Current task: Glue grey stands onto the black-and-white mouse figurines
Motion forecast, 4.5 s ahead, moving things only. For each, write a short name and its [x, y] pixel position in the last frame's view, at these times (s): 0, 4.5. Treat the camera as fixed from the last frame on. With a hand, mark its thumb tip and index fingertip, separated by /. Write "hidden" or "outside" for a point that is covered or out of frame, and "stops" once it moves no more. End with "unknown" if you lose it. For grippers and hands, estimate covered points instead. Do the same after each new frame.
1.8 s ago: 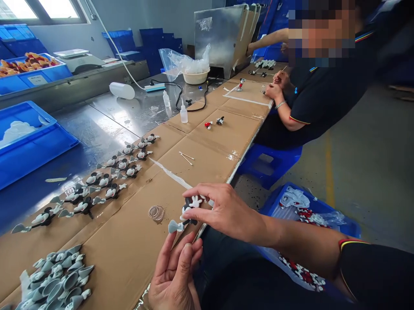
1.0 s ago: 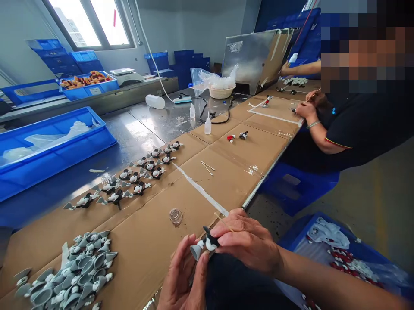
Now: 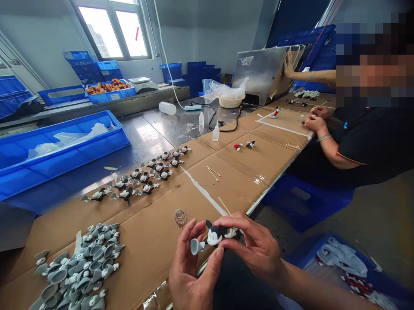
black-and-white mouse figurine: [216, 233] [248, 202]
wooden cotton swab: [225, 207] [249, 185]
left hand: [216, 244]/[193, 223] [247, 218]/[227, 206]
right hand: [221, 241]/[221, 225] [249, 210]/[251, 204]

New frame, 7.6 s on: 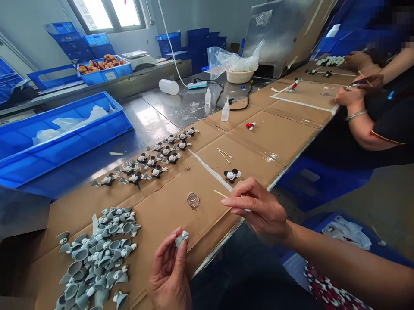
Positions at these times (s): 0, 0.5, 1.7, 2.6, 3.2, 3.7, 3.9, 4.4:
grey stand with white tip: [182, 239] [184, 235] [183, 233] [185, 226] stops
wooden cotton swab: [226, 197] [205, 195] [200, 190] [198, 209] [195, 216] [194, 218] [193, 218] [197, 192]
left hand: [184, 242]/[174, 237] [188, 238]/[178, 231] [184, 235]/[176, 229] [186, 225]/[182, 219] stops
right hand: [232, 207]/[223, 202] [204, 194]/[204, 192] [192, 192]/[194, 193] [197, 206]/[199, 205] [193, 216]/[193, 215] [191, 221]/[191, 223] [193, 218]/[193, 218] [192, 194]/[193, 195]

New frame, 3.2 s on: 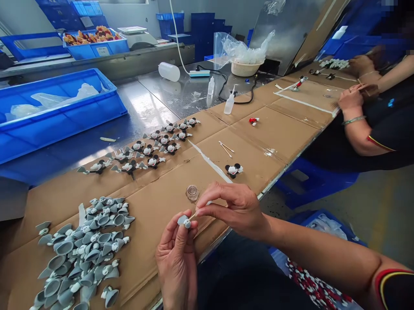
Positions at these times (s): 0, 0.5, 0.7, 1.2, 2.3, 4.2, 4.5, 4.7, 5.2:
black-and-white mouse figurine: [234, 170] [234, 170] [234, 170] [234, 170] [234, 170] [236, 168] [238, 179] [241, 204] [236, 221]
grey stand with white tip: [184, 222] [185, 223] [184, 223] [184, 223] [184, 223] hidden [217, 226] [219, 227] [214, 237]
wooden cotton swab: [199, 211] [199, 213] [199, 213] [199, 185] [199, 209] [234, 149] [243, 162] [243, 169] [240, 195]
right hand: [197, 211]/[198, 210] [195, 216]/[195, 218] [198, 213]/[199, 214] [194, 187]/[195, 188] [194, 211]/[196, 210] [233, 172]/[234, 160] [238, 185]/[237, 172] [243, 211]/[243, 198] [241, 226]/[241, 216]

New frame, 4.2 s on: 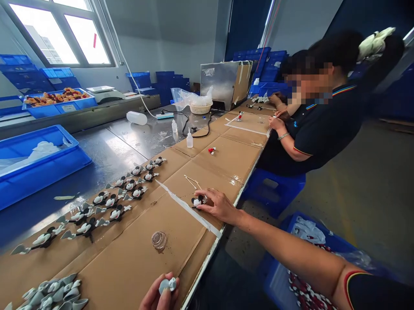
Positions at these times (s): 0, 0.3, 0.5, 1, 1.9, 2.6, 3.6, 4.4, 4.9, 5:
black-and-white mouse figurine: [198, 201] [196, 215] [194, 244] [188, 267] [186, 278] [189, 285] [187, 296] [188, 298] stops
grey stand with white tip: hidden [176, 279] [179, 279] [170, 295] [170, 301] [175, 309] outside outside outside outside
wooden cotton swab: [193, 184] [197, 197] [195, 206] [187, 238] [186, 247] [189, 255] [191, 262] [195, 270] stops
right hand: [197, 206]/[194, 195] [197, 221]/[192, 209] [196, 253]/[190, 241] [192, 273]/[185, 264] [191, 285]/[184, 274] [195, 287]/[191, 282] [193, 297]/[191, 290] [194, 303]/[193, 303] stops

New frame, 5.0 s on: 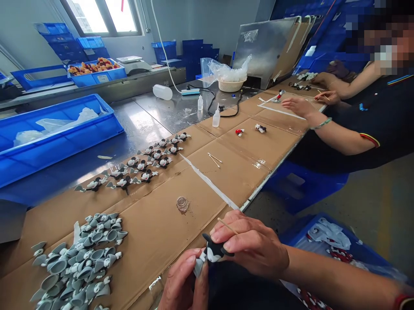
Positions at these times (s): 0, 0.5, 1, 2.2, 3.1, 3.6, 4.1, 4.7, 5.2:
black-and-white mouse figurine: [215, 251] [217, 230] [216, 241] [268, 204] [256, 203] [236, 212] [219, 219] [215, 187] [213, 183]
grey stand with white tip: [200, 263] [197, 246] [194, 257] hidden hidden [184, 252] [181, 237] [169, 232] hidden
wooden cotton swab: [228, 226] [229, 206] [229, 212] [296, 191] [274, 182] [251, 189] [230, 193] [217, 173] [225, 167]
left hand: [206, 261]/[194, 256] [214, 259]/[187, 231] [222, 250]/[202, 233] [204, 261]/[201, 262] unknown
right hand: [227, 253]/[227, 250] [219, 239]/[226, 225] [225, 249]/[230, 242] [266, 213]/[292, 202] [259, 209]/[272, 198] [237, 220]/[249, 206] [220, 225]/[227, 209] [216, 190]/[214, 184] [218, 188]/[219, 174]

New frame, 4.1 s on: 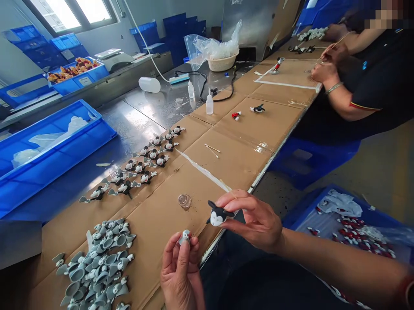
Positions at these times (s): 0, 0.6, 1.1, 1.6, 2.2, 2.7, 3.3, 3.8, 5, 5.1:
black-and-white mouse figurine: [219, 215] [215, 180] stops
grey stand with white tip: [185, 237] [173, 232] hidden hidden [173, 233] [170, 232] [172, 234] [173, 234] hidden hidden
wooden cotton swab: [228, 189] [214, 166] [222, 158] [220, 187] [189, 198] [187, 198] [180, 227] [180, 227] [215, 161] [215, 163]
left hand: [186, 241]/[179, 235] [179, 234]/[169, 231] unknown
right hand: [220, 222]/[225, 208] [215, 184]/[212, 179] [218, 181]/[216, 167] [227, 195]/[212, 192] [188, 199]/[185, 200] [188, 200]/[184, 202] [180, 228]/[174, 230] [180, 229]/[173, 231] [211, 181]/[209, 168] [212, 181]/[209, 170]

